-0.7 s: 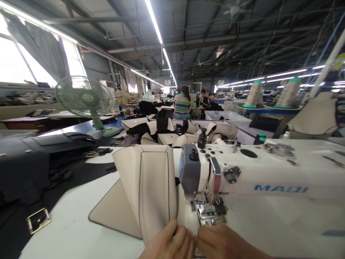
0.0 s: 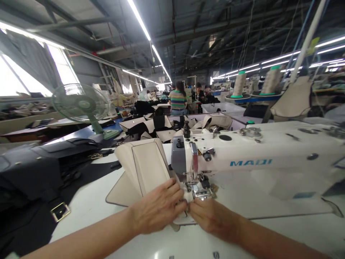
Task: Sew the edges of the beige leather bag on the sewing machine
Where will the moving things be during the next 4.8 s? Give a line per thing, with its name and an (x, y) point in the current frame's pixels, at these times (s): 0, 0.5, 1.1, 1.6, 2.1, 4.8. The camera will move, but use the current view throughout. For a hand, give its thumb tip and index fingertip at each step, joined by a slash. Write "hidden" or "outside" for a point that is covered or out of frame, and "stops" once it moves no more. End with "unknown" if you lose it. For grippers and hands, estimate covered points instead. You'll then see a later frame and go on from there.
beige leather bag: (147, 173) (152, 174) (155, 169) (154, 158) (144, 180) (146, 168)
left hand: (180, 214)/(180, 207) (191, 219)/(187, 222) (191, 206)/(186, 210) (165, 199)/(188, 200) (179, 213)/(190, 205) (179, 192)/(182, 188)
right hand: (194, 214)/(195, 220) (205, 219)/(199, 224) (204, 214)/(194, 211) (203, 211)/(192, 204) (204, 220)/(191, 205) unknown

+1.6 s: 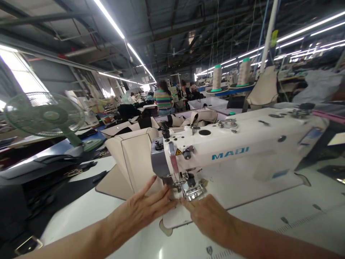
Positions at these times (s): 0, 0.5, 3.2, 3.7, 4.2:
beige leather bag: (137, 164) (130, 190) (132, 176) (132, 175) (134, 174)
left hand: (154, 206)/(177, 201) (170, 217)/(180, 206) (169, 195)/(172, 189) stops
right hand: (195, 209)/(184, 204) (196, 217)/(182, 205) unknown

